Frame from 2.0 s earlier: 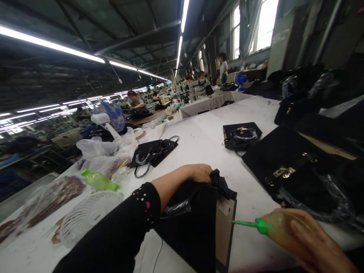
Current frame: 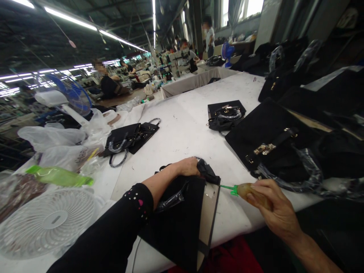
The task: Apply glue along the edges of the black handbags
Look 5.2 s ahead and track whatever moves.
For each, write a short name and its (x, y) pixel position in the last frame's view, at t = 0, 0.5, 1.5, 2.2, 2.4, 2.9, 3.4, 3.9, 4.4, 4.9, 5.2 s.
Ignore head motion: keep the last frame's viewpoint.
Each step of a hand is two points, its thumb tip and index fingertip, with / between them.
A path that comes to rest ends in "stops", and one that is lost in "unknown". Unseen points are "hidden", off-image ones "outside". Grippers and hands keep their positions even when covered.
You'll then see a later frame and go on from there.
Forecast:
black handbag with tan interior: (181, 212) (181, 212) (181, 213) (182, 214) (182, 213) (185, 214) (186, 211) (185, 210) (184, 210) (183, 210) (177, 203)
glue bottle with green nozzle: (251, 193) (251, 195) (249, 191) (252, 210) (252, 209) (252, 234) (253, 244) (255, 235) (251, 258) (250, 250) (246, 236)
left hand: (204, 178)/(202, 177) (203, 177)/(202, 176) (203, 178)/(200, 176) (202, 177)/(200, 175) (203, 177)/(201, 175) (203, 177)/(201, 175) (204, 177)/(202, 174) (204, 177)/(203, 173) (204, 176)/(202, 173) (203, 174)/(201, 173) (185, 164)/(189, 164)
right hand: (251, 197)/(250, 190) (251, 197)/(251, 191) (252, 194)/(252, 188) (255, 215)/(254, 211) (255, 216)/(254, 211) (256, 233)/(252, 229) (258, 247)/(254, 244) (259, 242)/(258, 239) (259, 260)/(253, 256) (251, 252)/(249, 249) (247, 239)/(243, 234)

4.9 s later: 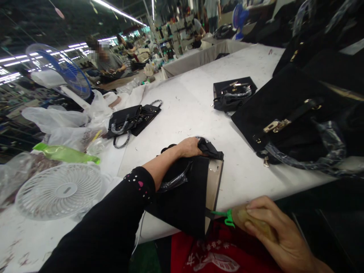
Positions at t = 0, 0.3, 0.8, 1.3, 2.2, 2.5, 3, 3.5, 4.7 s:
black handbag with tan interior: (185, 187) (179, 180) (178, 165) (177, 160) (179, 162) (178, 162) (178, 162) (176, 165) (177, 169)
glue bottle with green nozzle: (250, 221) (247, 209) (247, 177) (245, 170) (246, 168) (247, 172) (247, 172) (245, 175) (246, 187)
left hand: (205, 154)/(204, 153) (188, 142)/(192, 143) (175, 152)/(179, 142) (185, 139)/(186, 130) (187, 143)/(187, 132) (187, 144)/(186, 132) (187, 144)/(185, 133) (181, 152)/(183, 139) (174, 160)/(178, 148)
right hand: (252, 223)/(249, 220) (248, 211)/(244, 207) (244, 178)/(244, 172) (243, 173)/(243, 167) (243, 169)/(242, 165) (244, 174)/(243, 169) (245, 175)/(245, 170) (244, 179)/(243, 175) (244, 188)/(240, 184)

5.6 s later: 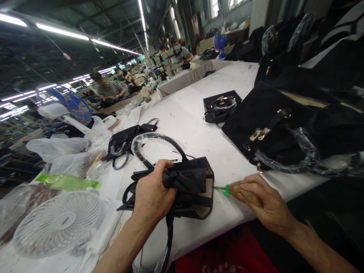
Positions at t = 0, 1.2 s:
black handbag with tan interior: (172, 190) (171, 197)
glue bottle with green nozzle: (242, 193) (242, 208)
left hand: (168, 181)/(170, 168) (166, 192)/(169, 175)
right hand: (242, 196)/(239, 191) (241, 207)/(237, 203)

